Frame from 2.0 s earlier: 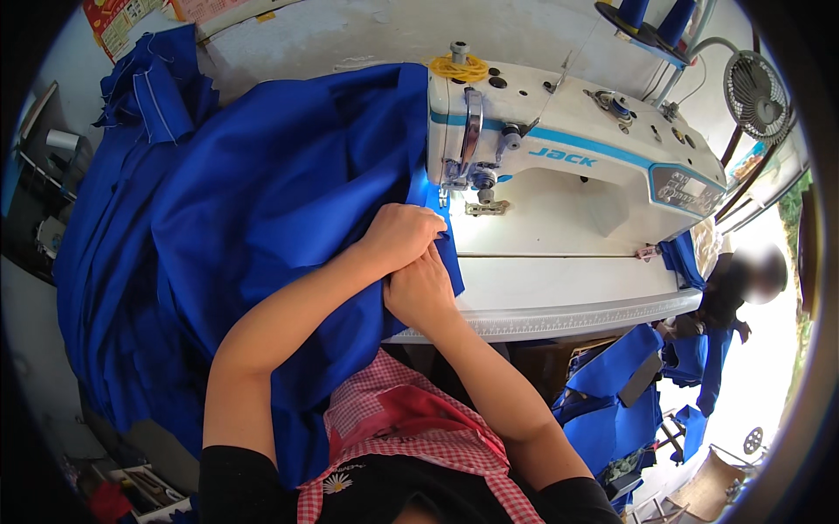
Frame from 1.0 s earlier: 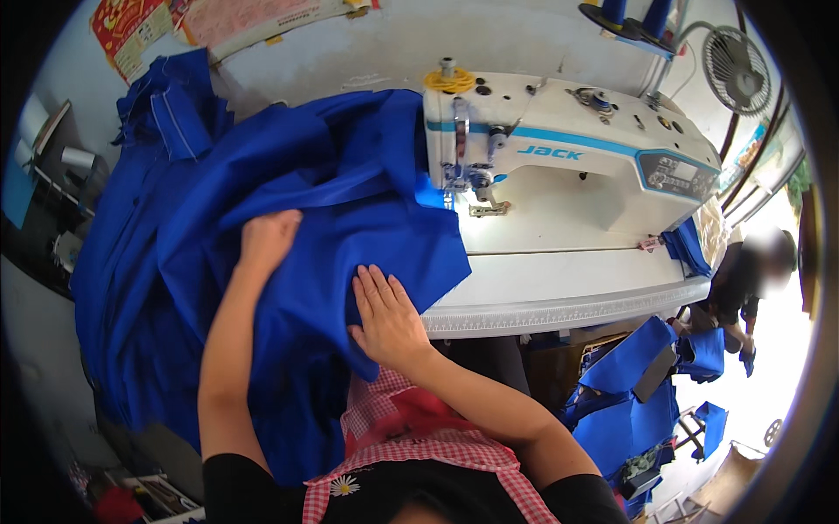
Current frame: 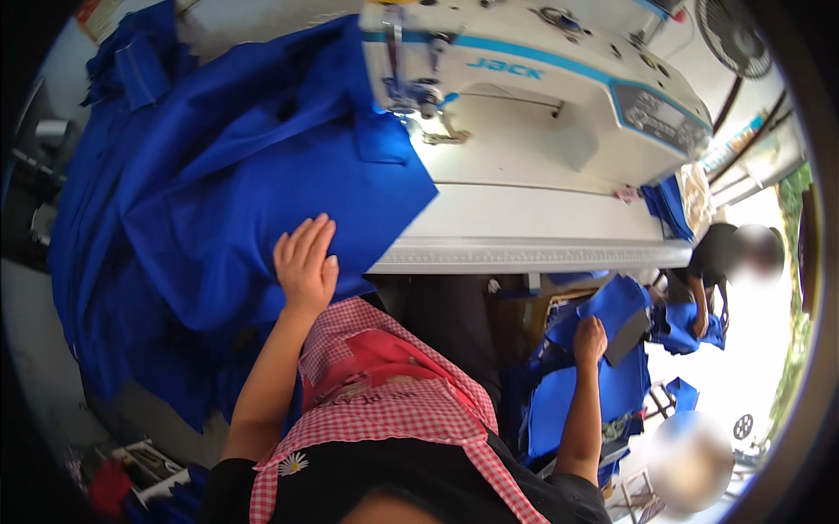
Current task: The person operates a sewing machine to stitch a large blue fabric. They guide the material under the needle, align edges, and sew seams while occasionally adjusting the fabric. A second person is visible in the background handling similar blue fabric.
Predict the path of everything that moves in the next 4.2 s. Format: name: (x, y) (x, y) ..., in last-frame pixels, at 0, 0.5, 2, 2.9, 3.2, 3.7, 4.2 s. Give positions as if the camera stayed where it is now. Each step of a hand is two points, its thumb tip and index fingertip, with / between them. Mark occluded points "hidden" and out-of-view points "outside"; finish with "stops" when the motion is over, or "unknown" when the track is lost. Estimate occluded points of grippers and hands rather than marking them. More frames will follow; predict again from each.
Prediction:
large blue fabric garment: (275, 183) (262, 197) (252, 171) (254, 154) (254, 157) (252, 148) (239, 145)
small blue fabric piece with white-stitched edge: (566, 334) (546, 326) (391, 216) (390, 211) (352, 226) (356, 215) (341, 204)
left hand: (332, 253)/(330, 222) (402, 286)/(411, 271) (359, 213)/(358, 207) (388, 182)/(398, 170) (386, 195)/(393, 165) (395, 164)/(389, 150) (355, 147)/(368, 140)
right hand: (583, 321)/(584, 324) (562, 314)/(563, 319) (418, 201)/(418, 169) (417, 198)/(417, 190) (404, 198)/(418, 189) (401, 199)/(405, 172) (398, 199)/(403, 170)

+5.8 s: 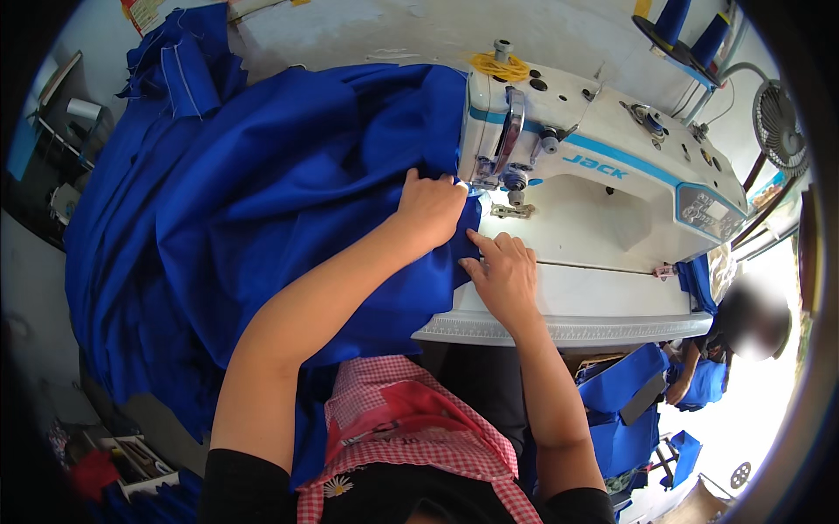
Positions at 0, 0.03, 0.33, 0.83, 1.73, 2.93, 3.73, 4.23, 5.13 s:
large blue fabric garment: (308, 203) (309, 202) (310, 203) (306, 209) (309, 196) (312, 185) (307, 181) (333, 242) (325, 255)
small blue fabric piece with white-stitched edge: (419, 282) (420, 281) (423, 282) (420, 287) (417, 272) (394, 243) (389, 238) (451, 283) (445, 263)
left hand: (450, 211)/(450, 198) (449, 210)/(453, 196) (445, 210)/(453, 202) (457, 203)/(450, 201) (460, 195)/(449, 194) (449, 197)/(458, 192) (452, 195)/(463, 194) (458, 226)/(463, 207) (451, 311)/(456, 299)
right hand: (465, 265)/(472, 235) (465, 265)/(472, 235) (465, 269)/(471, 239) (464, 277)/(470, 247) (460, 267)/(470, 240) (476, 235)/(472, 225) (338, 327)/(339, 310) (537, 340)/(537, 332) (470, 301)/(475, 302)

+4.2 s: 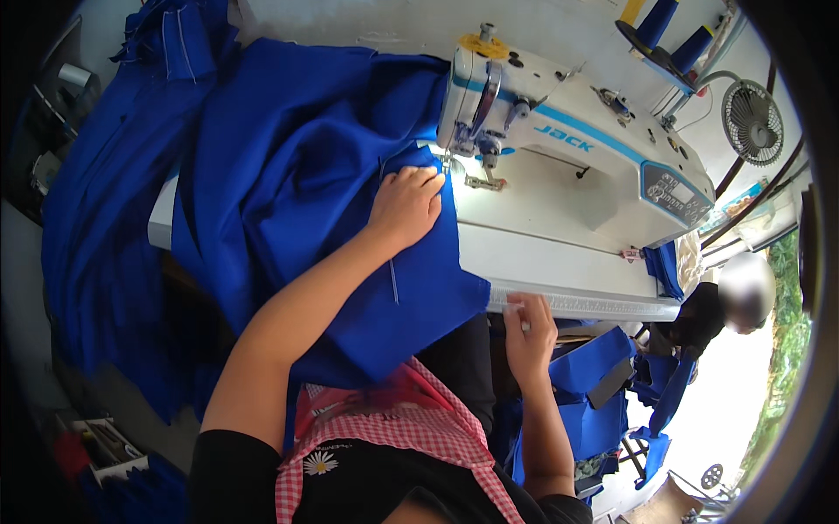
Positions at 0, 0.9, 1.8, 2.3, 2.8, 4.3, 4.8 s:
large blue fabric garment: (315, 203) (307, 211) (314, 181) (321, 169) (319, 217) (363, 328) (384, 318)
small blue fabric piece with white-stitched edge: (426, 249) (422, 224) (425, 179) (432, 166) (421, 167) (390, 232) (389, 206)
left hand: (436, 195)/(442, 178) (425, 274)/(430, 262) (421, 224)/(438, 218) (412, 137)/(427, 132) (245, 144)/(235, 140) (372, 209)/(371, 188) (459, 272)/(477, 249)
right hand: (508, 307)/(508, 300) (444, 265)/(449, 266) (454, 227)/(448, 213) (450, 281)/(446, 264) (385, 360)/(377, 338) (454, 276)/(449, 256) (496, 236)/(501, 237)

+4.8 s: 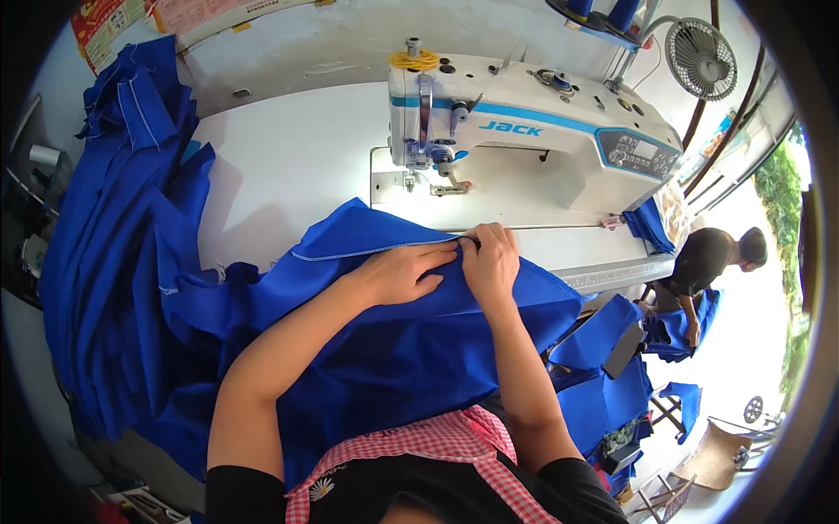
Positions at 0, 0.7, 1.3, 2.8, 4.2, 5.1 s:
large blue fabric garment: (380, 341) (386, 340) (398, 315) (352, 353) (354, 348) (349, 319)
small blue fabric piece with white-stitched edge: (361, 233) (310, 258) (326, 231) (382, 254) (469, 270) (503, 241)
left hand: (440, 280)/(453, 255) (407, 277)/(414, 240) (416, 231)/(412, 202) (350, 215)/(351, 205) (386, 255)/(379, 218) (420, 288)/(437, 261)
right hand: (469, 238)/(474, 238) (432, 230)/(439, 227) (428, 184)/(434, 188) (430, 307)/(428, 288) (496, 243)/(498, 238) (424, 207)/(430, 204)

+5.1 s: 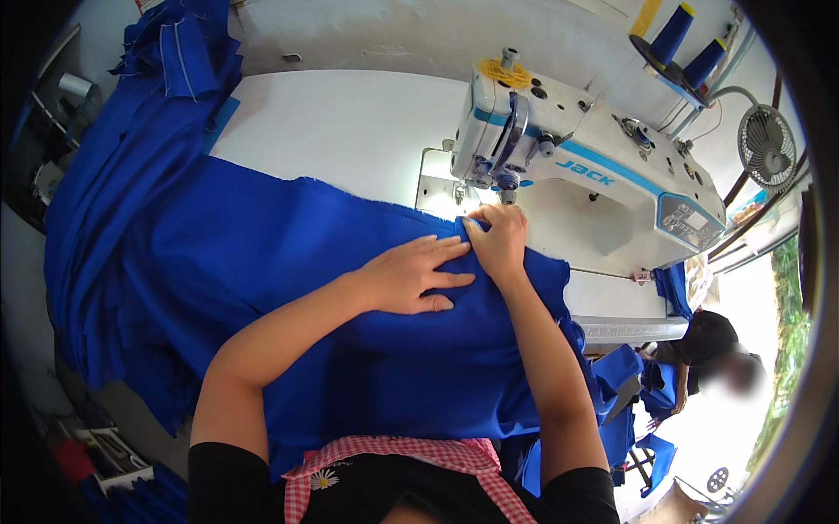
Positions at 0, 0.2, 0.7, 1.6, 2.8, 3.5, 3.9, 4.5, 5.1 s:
large blue fabric garment: (367, 321) (375, 308) (376, 305) (369, 352) (409, 398) (438, 426) (374, 405) (365, 423) (387, 423)
small blue fabric piece with white-stitched edge: (540, 275) (544, 254) (543, 248) hidden hidden hidden hidden hidden hidden
left hand: (449, 305)/(471, 282) (455, 281)/(476, 255) (454, 271)/(475, 242) (350, 292)/(356, 272) (313, 479)/(337, 467) (523, 411)/(547, 389) (338, 313)/(346, 290) (249, 386)/(246, 364) (297, 432)/(305, 401)
right hand: (468, 221)/(474, 219) (474, 196)/(483, 198) (467, 196)/(478, 206) (477, 278)/(478, 249) (485, 371)/(483, 354) outside/(227, 504) outside (549, 384)/(552, 352) (526, 362)/(516, 351)

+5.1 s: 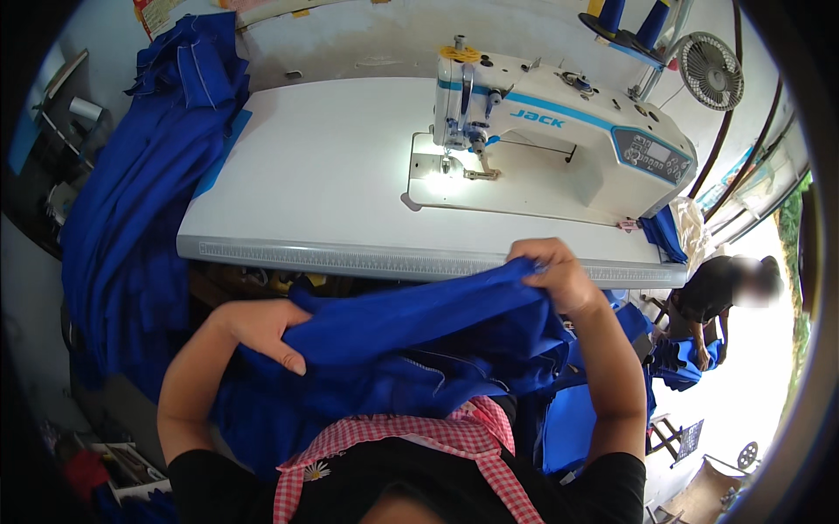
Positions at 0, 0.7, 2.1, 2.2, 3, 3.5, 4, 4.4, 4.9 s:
large blue fabric garment: (393, 354) (419, 276) (375, 313) (375, 313) (376, 314) (379, 312) (366, 309) (384, 276) (382, 281)
left hand: (309, 373)/(318, 351) (237, 183)/(243, 173) (383, 207)/(378, 200) (380, 206)/(376, 198) (381, 205)/(378, 196) (387, 208)/(388, 206) (381, 218)/(394, 207) (429, 185)/(439, 181) (418, 177)/(427, 169)
right hand: (515, 284)/(504, 274) (565, 248)/(562, 234) (393, 199)/(394, 193) (394, 198)/(393, 192) (399, 195)/(400, 194) (401, 196)/(401, 196) (423, 231)/(405, 226) (443, 221)/(426, 207) (443, 226)/(427, 210)

